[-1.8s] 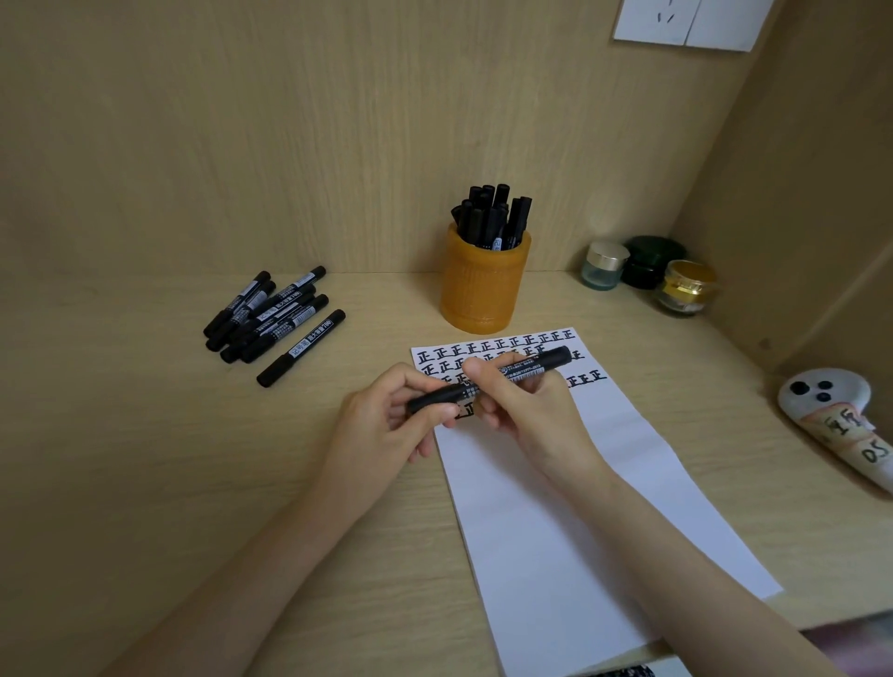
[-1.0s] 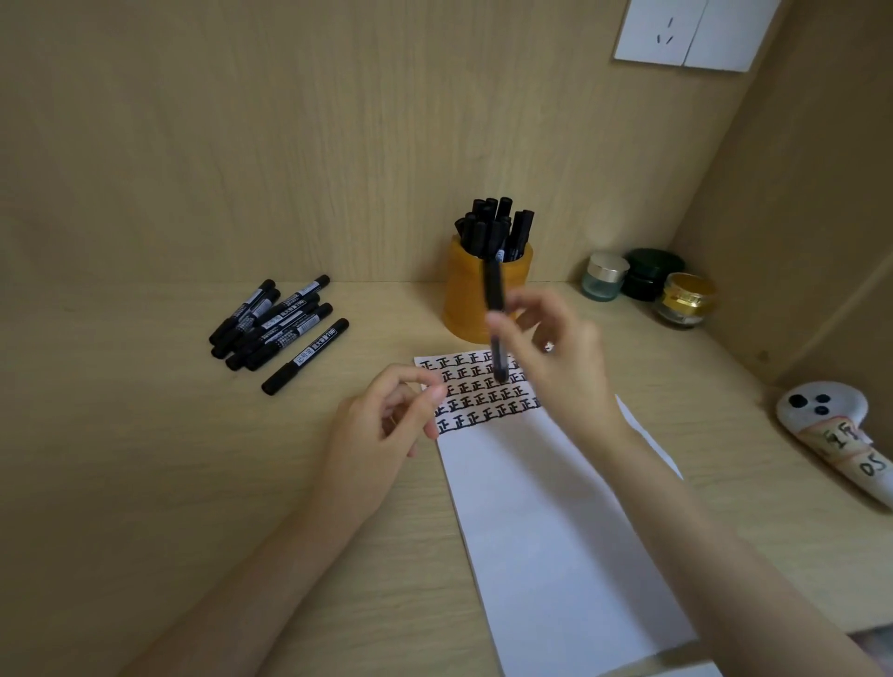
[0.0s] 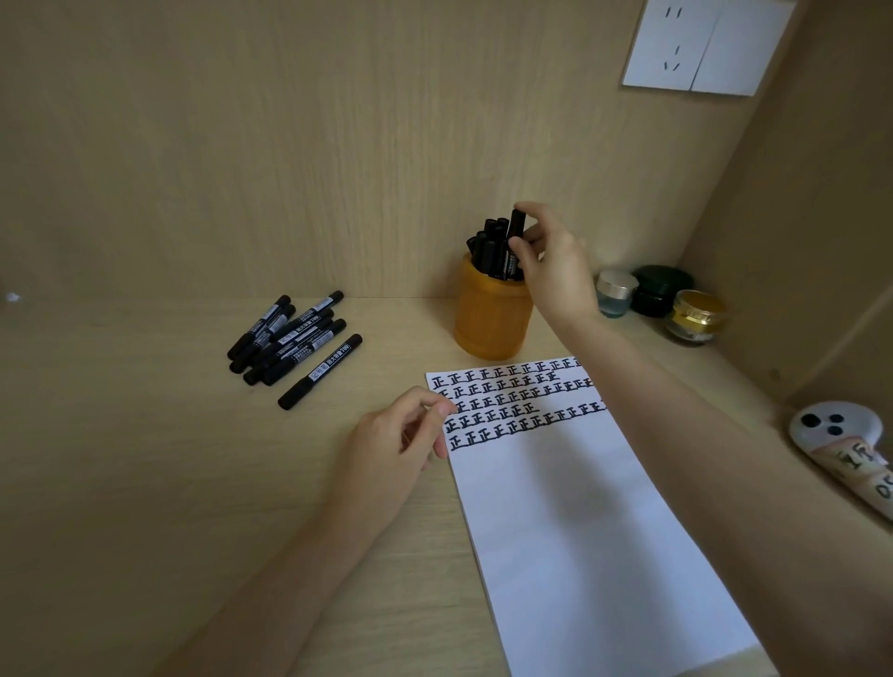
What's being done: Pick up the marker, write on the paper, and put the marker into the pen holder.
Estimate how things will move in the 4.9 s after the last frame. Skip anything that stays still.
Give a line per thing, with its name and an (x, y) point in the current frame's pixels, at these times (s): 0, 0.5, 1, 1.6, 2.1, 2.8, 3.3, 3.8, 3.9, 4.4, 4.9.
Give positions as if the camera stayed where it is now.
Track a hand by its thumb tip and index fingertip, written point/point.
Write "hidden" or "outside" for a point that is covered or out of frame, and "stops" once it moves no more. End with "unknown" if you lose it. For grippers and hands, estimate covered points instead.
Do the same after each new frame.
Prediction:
black marker: (320, 371) (320, 371) (320, 371) (320, 371) (320, 371) (320, 371) (352, 360) (478, 404) (479, 410) (483, 422) (491, 427)
left hand: (446, 409)/(458, 417) (446, 410)/(458, 417) (449, 366)/(456, 347) (502, 254)/(490, 222) (489, 258)/(490, 218) (351, 354)/(364, 326) (324, 381)/(328, 353) (451, 432)/(457, 428) (449, 435)/(459, 443) (455, 440)/(462, 463) (469, 447)/(471, 465)
right hand: (517, 236)/(518, 203) (512, 239)/(517, 214) (517, 241)/(521, 214) (531, 241)/(529, 206) (520, 258)/(521, 224) (480, 342)/(458, 336) (474, 366)/(455, 363) (458, 382)/(462, 405) (457, 393)/(455, 410) (460, 403)/(456, 445) (468, 406)/(458, 434)

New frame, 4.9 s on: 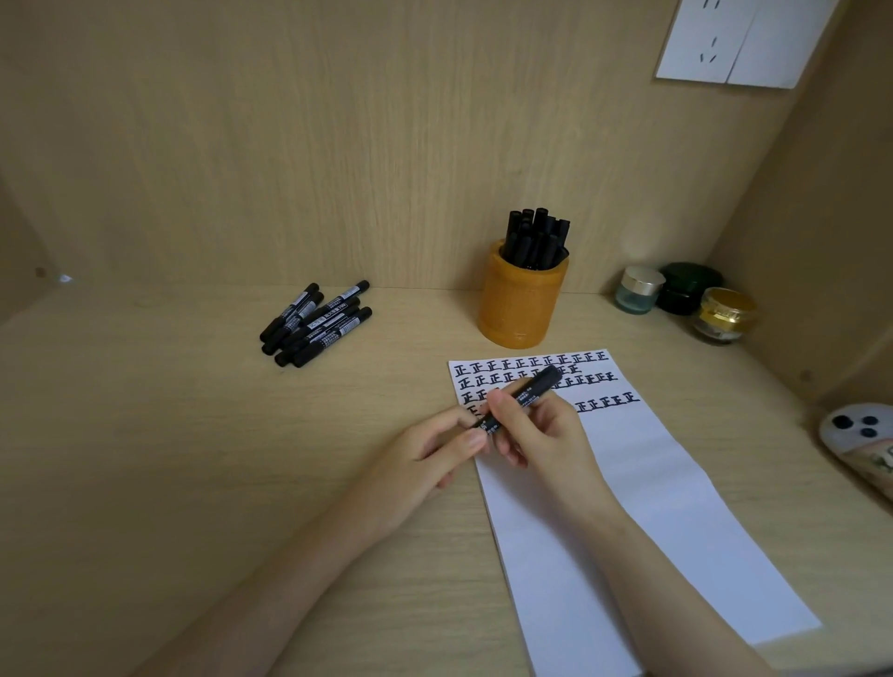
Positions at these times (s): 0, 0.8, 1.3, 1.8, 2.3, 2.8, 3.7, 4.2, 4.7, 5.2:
black marker: (518, 401) (540, 416) (535, 423) (540, 424) (544, 424) (540, 428) (545, 430) (560, 421) (559, 415) (524, 427)
left hand: (492, 429)/(492, 447) (492, 483)/(493, 466) (491, 483)/(491, 467) (490, 483)/(490, 467) (490, 483)/(490, 467) (490, 483)/(490, 467) (489, 484)/(490, 468) (482, 472)/(485, 463) (481, 453)/(469, 424) (479, 450)/(474, 433)
right hand: (492, 389)/(480, 417) (508, 396)/(532, 419) (503, 403)/(525, 422) (509, 403)/(529, 423) (511, 409)/(529, 423) (508, 405)/(525, 425) (510, 415)/(527, 424) (522, 390)/(541, 414) (542, 371)/(564, 409) (501, 396)/(517, 419)

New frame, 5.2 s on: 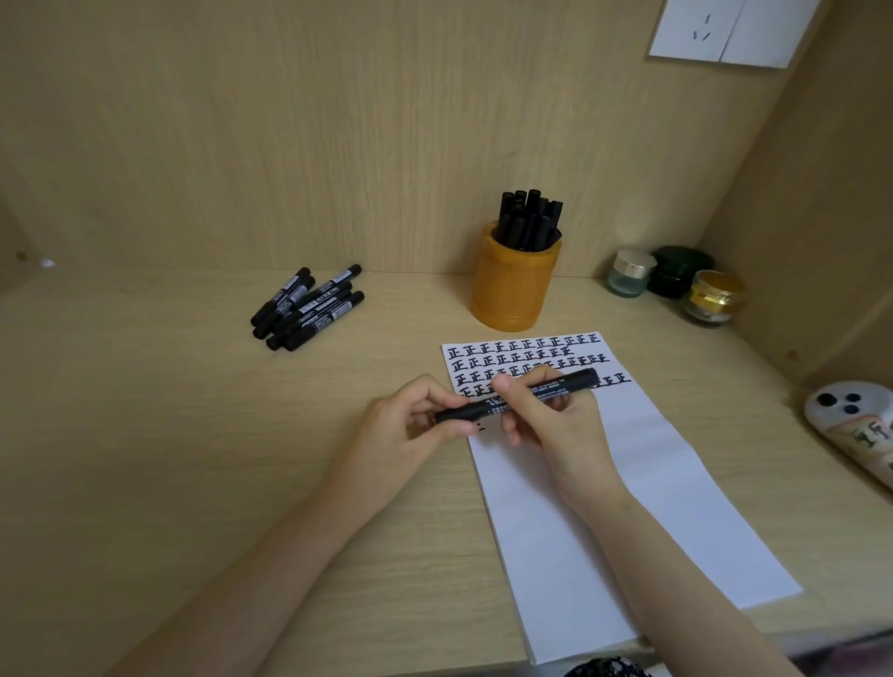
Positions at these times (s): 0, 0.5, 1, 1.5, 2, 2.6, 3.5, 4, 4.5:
black marker: (518, 398) (517, 396) (479, 381) (516, 298) (551, 192) (547, 220) hidden hidden hidden
black marker: (325, 320) (325, 320) (325, 320) (325, 320) (325, 320) (325, 320) (336, 310) (460, 336) (496, 365)
left hand: (473, 429)/(468, 412) (473, 422)/(467, 405) (464, 396)/(460, 386) (450, 379)/(461, 367) (448, 378)/(465, 386) (439, 376)/(460, 380) (318, 335)/(314, 313) (435, 358)/(449, 334) (473, 386)/(476, 382)
right hand: (494, 375)/(510, 398) (491, 379)/(510, 397) (522, 360)/(511, 341) (507, 294)/(519, 261) (553, 186)/(578, 140) (548, 236)/(542, 188) (513, 353)/(495, 346) (502, 324)/(490, 332) (482, 346)/(473, 377)

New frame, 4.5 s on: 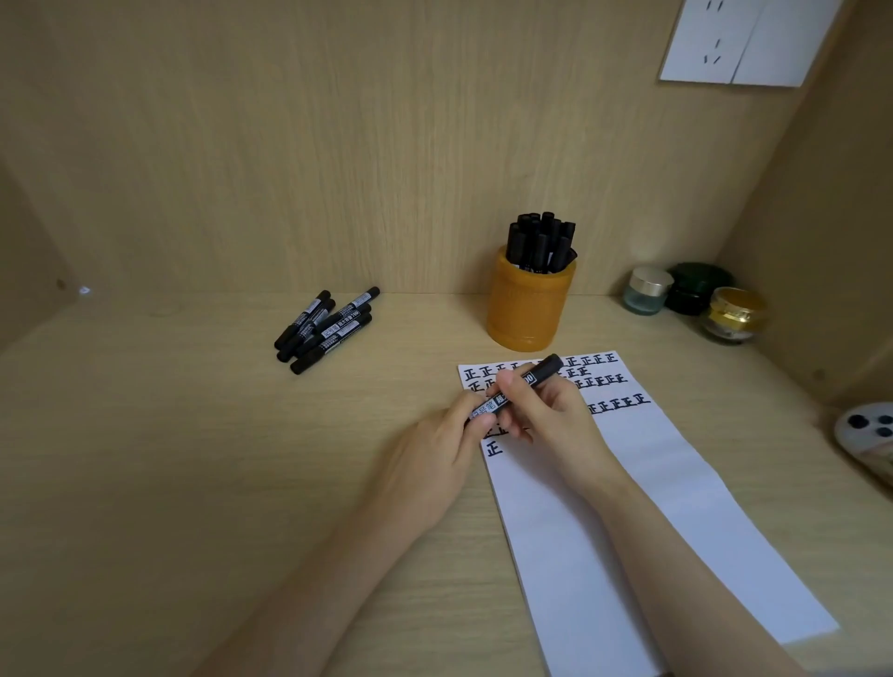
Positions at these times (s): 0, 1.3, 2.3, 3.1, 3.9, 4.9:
black marker: (513, 389) (568, 413) (568, 417) (570, 418) (568, 420) (582, 415)
left hand: (491, 410)/(493, 405) (532, 508)/(530, 493) (532, 508)/(528, 495) (530, 509)/(526, 496) (530, 509)/(526, 497) (526, 501)/(524, 496)
right hand: (499, 371)/(491, 401) (525, 388)/(545, 416) (532, 402)/(547, 424) (533, 409)/(549, 428) (531, 412)/(547, 431) (544, 402)/(561, 424)

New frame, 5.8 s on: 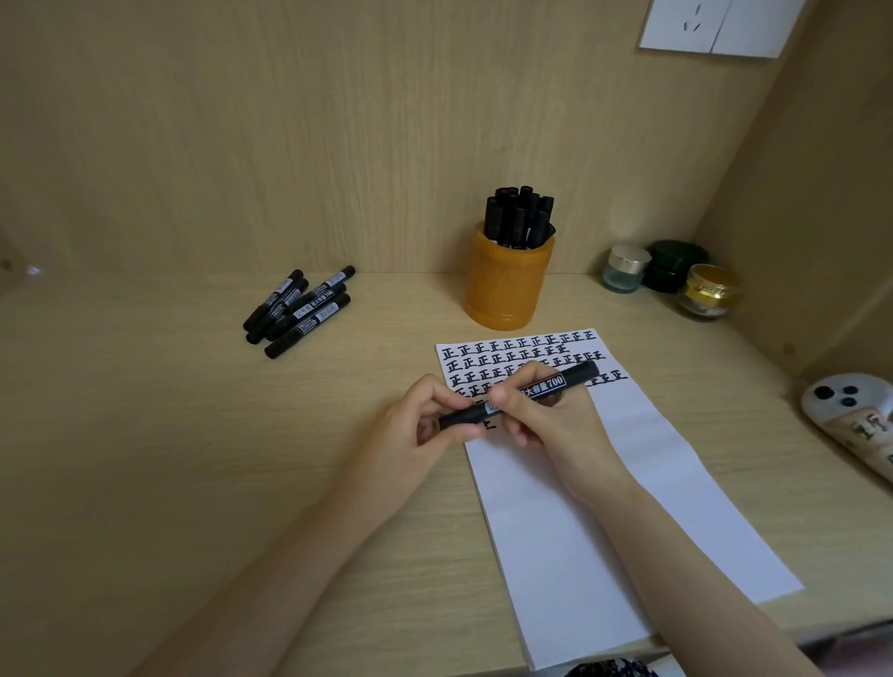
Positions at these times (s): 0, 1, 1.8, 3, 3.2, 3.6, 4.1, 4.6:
black marker: (519, 395) (476, 357) (533, 207) (512, 206) (522, 205) (515, 202) stops
left hand: (484, 426)/(469, 408) (454, 381)/(451, 376) (436, 380)/(458, 397) (443, 380)/(463, 397) (441, 378)/(460, 390) (474, 245)/(472, 192) (517, 189)/(527, 157) (520, 201)/(533, 169)
right hand: (482, 389)/(501, 401) (533, 350)/(563, 321) (540, 197)/(575, 138) (516, 206)/(520, 173) (523, 214)/(531, 169) (561, 204)/(571, 173) (551, 224)/(551, 208) (564, 188)/(565, 167)

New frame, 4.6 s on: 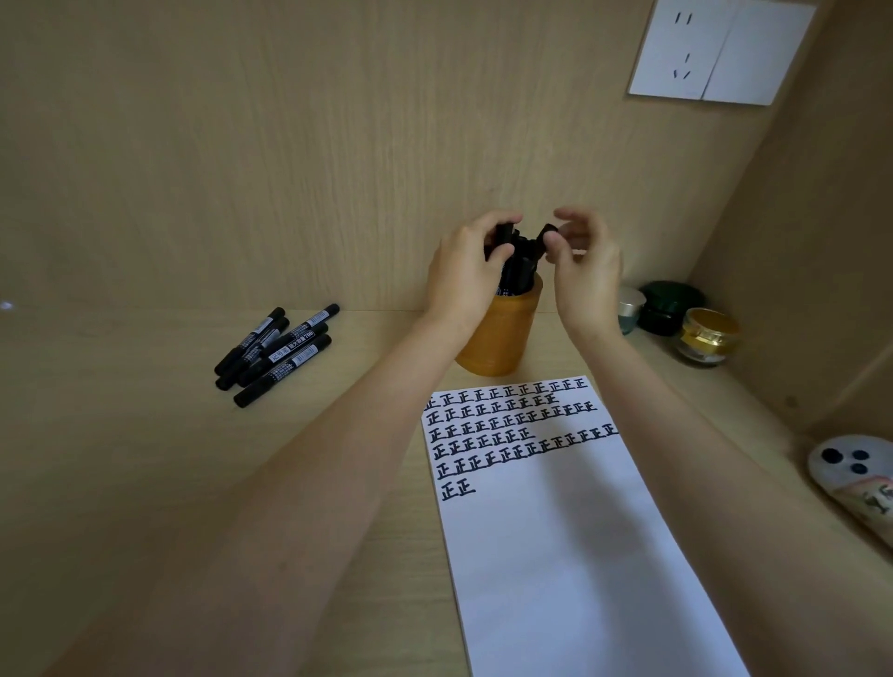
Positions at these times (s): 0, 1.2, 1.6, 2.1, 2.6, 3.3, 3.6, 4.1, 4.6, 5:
black marker: (283, 370) (283, 370) (279, 373) (450, 396) (461, 426) (545, 445) (535, 465) stops
left hand: (506, 247)/(518, 214) (320, 364)/(330, 341) (276, 385)/(272, 362) (427, 414)/(438, 386) (445, 429)/(451, 443) (476, 523)/(470, 517) (485, 558)/(486, 539) stops
right hand: (551, 234)/(552, 213) (480, 363)/(456, 361) (481, 375)/(458, 370) (449, 370)/(436, 381) (456, 396)/(448, 419) (532, 405)/(513, 412) (499, 428)/(515, 454) (496, 438)/(507, 464) (504, 436)/(515, 466) (503, 445)/(513, 468)

